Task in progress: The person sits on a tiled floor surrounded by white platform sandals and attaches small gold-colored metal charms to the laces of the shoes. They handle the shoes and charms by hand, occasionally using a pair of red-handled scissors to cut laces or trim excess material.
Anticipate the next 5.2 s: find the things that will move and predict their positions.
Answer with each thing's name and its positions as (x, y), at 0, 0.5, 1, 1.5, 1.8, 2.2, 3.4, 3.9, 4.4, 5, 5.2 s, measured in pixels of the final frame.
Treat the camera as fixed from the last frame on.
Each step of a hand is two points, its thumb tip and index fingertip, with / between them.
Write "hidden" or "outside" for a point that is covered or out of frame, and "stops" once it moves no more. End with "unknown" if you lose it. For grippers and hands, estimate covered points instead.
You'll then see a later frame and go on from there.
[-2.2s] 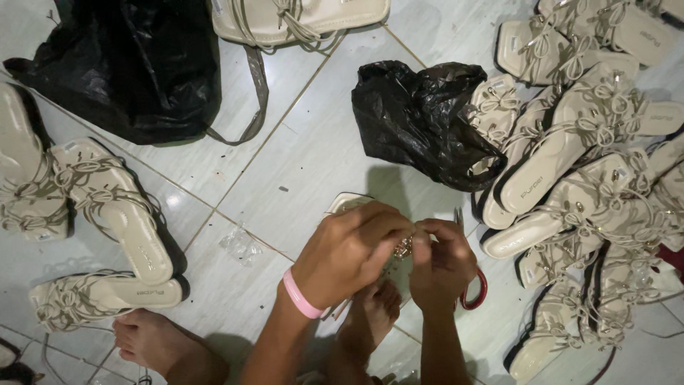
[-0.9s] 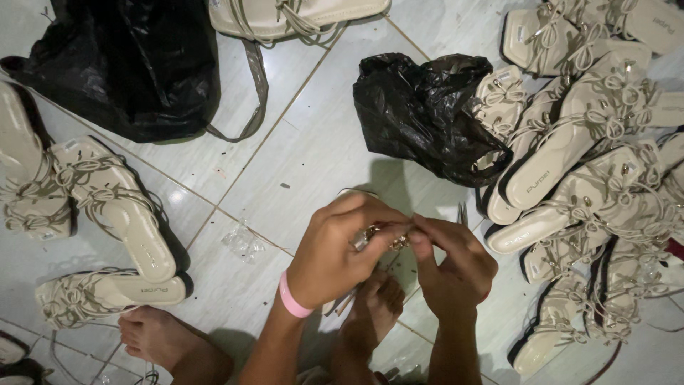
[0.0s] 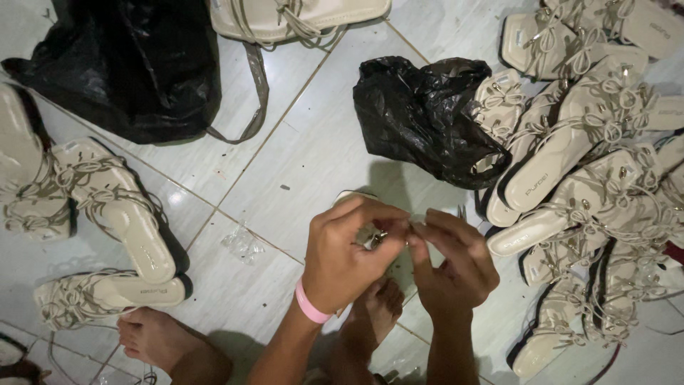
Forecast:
small clear plastic charm packet: (387, 235) (384, 236) (395, 251) (391, 256) (390, 257) (398, 260) (398, 267) (393, 267) (402, 259) (398, 255) (396, 254)
left hand: (397, 232)/(400, 214) (394, 236)/(401, 218) (398, 240)/(404, 222) (395, 242)/(395, 232) (392, 239)/(393, 232) (399, 245)/(403, 224) (401, 249)/(401, 239) (387, 257)/(404, 250) (400, 251)/(401, 238) (407, 253)/(403, 238) (405, 256)/(400, 239)
right hand: (414, 230)/(427, 222) (411, 228)/(420, 223) (416, 232)/(420, 226) (414, 238)/(415, 235) (411, 241)/(412, 236) (416, 240)/(419, 230) (417, 246)/(410, 242) (416, 244)/(407, 239) (425, 243)/(427, 233) (421, 251)/(428, 236) (417, 248)/(429, 238)

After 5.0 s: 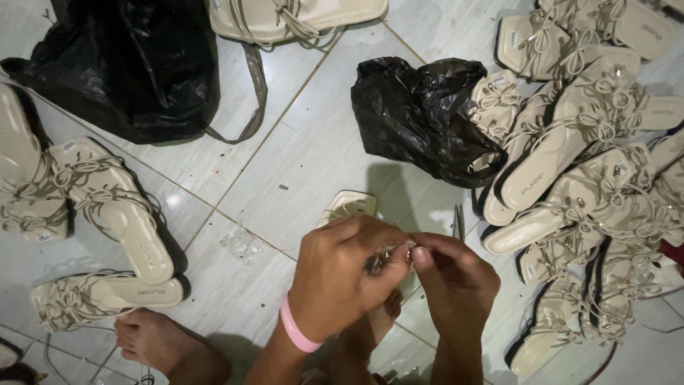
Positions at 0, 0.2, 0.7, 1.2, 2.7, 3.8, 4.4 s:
small clear plastic charm packet: (395, 255) (393, 254) (375, 251) (383, 252) (380, 257) (380, 267) (396, 261)
left hand: (403, 253)/(400, 238) (402, 256)/(397, 239) (382, 243)/(387, 237) (381, 229)/(389, 224) (383, 238)/(389, 229) (383, 254)/(383, 243) (393, 246)/(397, 241)
right hand: (418, 251)/(425, 236) (414, 248)/(425, 238) (421, 240)/(425, 233) (404, 250)/(409, 238) (399, 243)/(404, 236) (402, 252)/(404, 244) (416, 257)/(420, 243)

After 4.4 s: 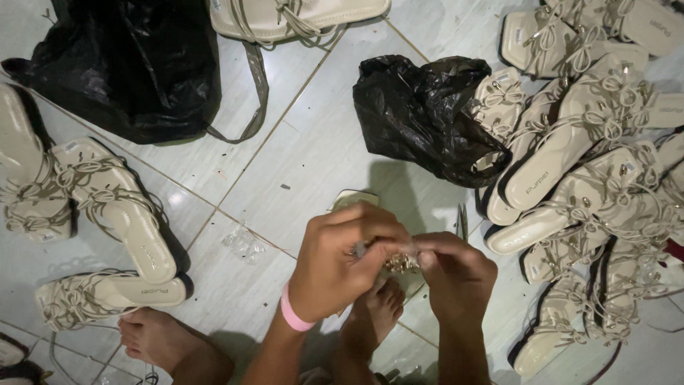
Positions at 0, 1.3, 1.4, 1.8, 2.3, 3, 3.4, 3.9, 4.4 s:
small clear plastic charm packet: (400, 260) (400, 259) (398, 260) (404, 265) (408, 250) (403, 244) (403, 247) (434, 253) (439, 248)
left hand: (398, 245)/(402, 240) (398, 242)/(400, 233) (397, 240)/(400, 233) (411, 241)/(414, 233) (403, 242)/(412, 225) (396, 239)/(396, 226) (385, 247)/(396, 221) (422, 257)/(422, 242) (429, 271)/(429, 261)
right hand: (420, 256)/(424, 242) (413, 246)/(418, 237) (414, 248)/(419, 238) (419, 250)/(431, 242) (416, 245)/(429, 238) (412, 242)/(422, 225) (413, 236)/(421, 223) (435, 243)/(444, 247) (445, 241)/(451, 247)

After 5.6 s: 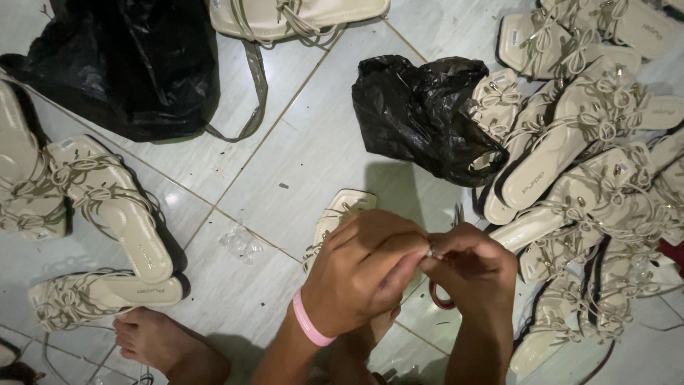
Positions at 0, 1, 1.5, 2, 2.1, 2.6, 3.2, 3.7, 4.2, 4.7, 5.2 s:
small clear plastic charm packet: (431, 252) (411, 250) (413, 234) (404, 251) (410, 254) (406, 253) (410, 249) (408, 243) (372, 190) (387, 201) (390, 196)
left hand: (418, 254)/(419, 242) (415, 258)/(421, 238) (398, 244)/(408, 233) (385, 241)/(402, 222) (398, 248)/(405, 225) (393, 246)/(391, 234) (397, 245)/(394, 230) (380, 235)/(391, 222) (390, 232)/(390, 222) (389, 236)/(387, 235) (370, 231)/(387, 213)
right hand: (425, 262)/(438, 251) (431, 246)/(436, 242) (425, 236)/(420, 231) (416, 244)/(417, 228) (420, 241)/(421, 231) (415, 246)/(417, 237) (419, 240)/(418, 233) (419, 231)/(417, 223) (408, 224)/(410, 212) (398, 229)/(396, 218) (394, 225)/(390, 214)

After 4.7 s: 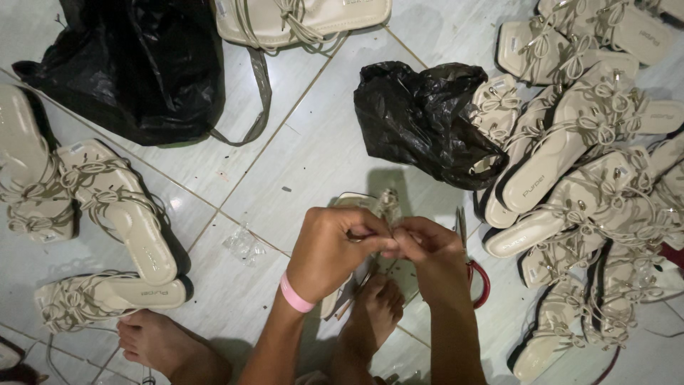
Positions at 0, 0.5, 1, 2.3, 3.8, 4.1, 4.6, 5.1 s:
small clear plastic charm packet: (387, 205) (390, 201) (375, 203) (388, 203) (404, 215) (397, 217) (401, 215) (403, 218)
left hand: (389, 239)/(386, 238) (369, 234)/(387, 216) (358, 207)/(365, 197) (376, 217)/(379, 207) (374, 230)/(394, 219) (370, 234)/(394, 223) (391, 238)/(390, 215) (392, 234)/(388, 225)
right hand: (398, 233)/(396, 223) (394, 229)/(390, 219) (389, 222)/(382, 216) (398, 232)/(400, 209) (399, 228)/(410, 220) (400, 231)/(405, 224) (402, 228)/(401, 225) (412, 226)/(416, 222)

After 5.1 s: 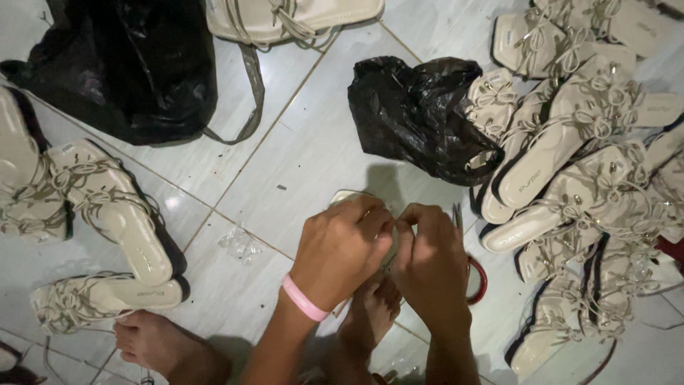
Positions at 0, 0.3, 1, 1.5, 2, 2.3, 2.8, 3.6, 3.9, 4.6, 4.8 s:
small clear plastic charm packet: (398, 216) (399, 217) (394, 227) (383, 219) (411, 201) (422, 210) (407, 194) (299, 154) (308, 152) (314, 153) (320, 154)
flat black plastic bag with long handle: (126, 66) (126, 66) (126, 66) (126, 66) (126, 66) (137, 62) (252, 131) (255, 141) (244, 143) stops
left hand: (386, 232)/(382, 224) (389, 232)/(392, 222) (377, 232)/(382, 227) (356, 216)/(370, 205) (253, 84)/(220, 63) (220, 110)/(201, 77) (312, 165)/(294, 114) (294, 193)/(250, 113) (259, 157)/(217, 114) (267, 135)/(259, 120) (268, 136)/(262, 121)
right hand: (407, 224)/(411, 219) (402, 227)/(399, 222) (410, 228)/(407, 221) (396, 219)/(396, 188) (426, 206)/(413, 196) (441, 214)/(426, 207) (413, 190)/(403, 187) (321, 163)/(317, 148) (335, 165)/(332, 150) (344, 168)/(336, 156) (343, 162)/(340, 153)

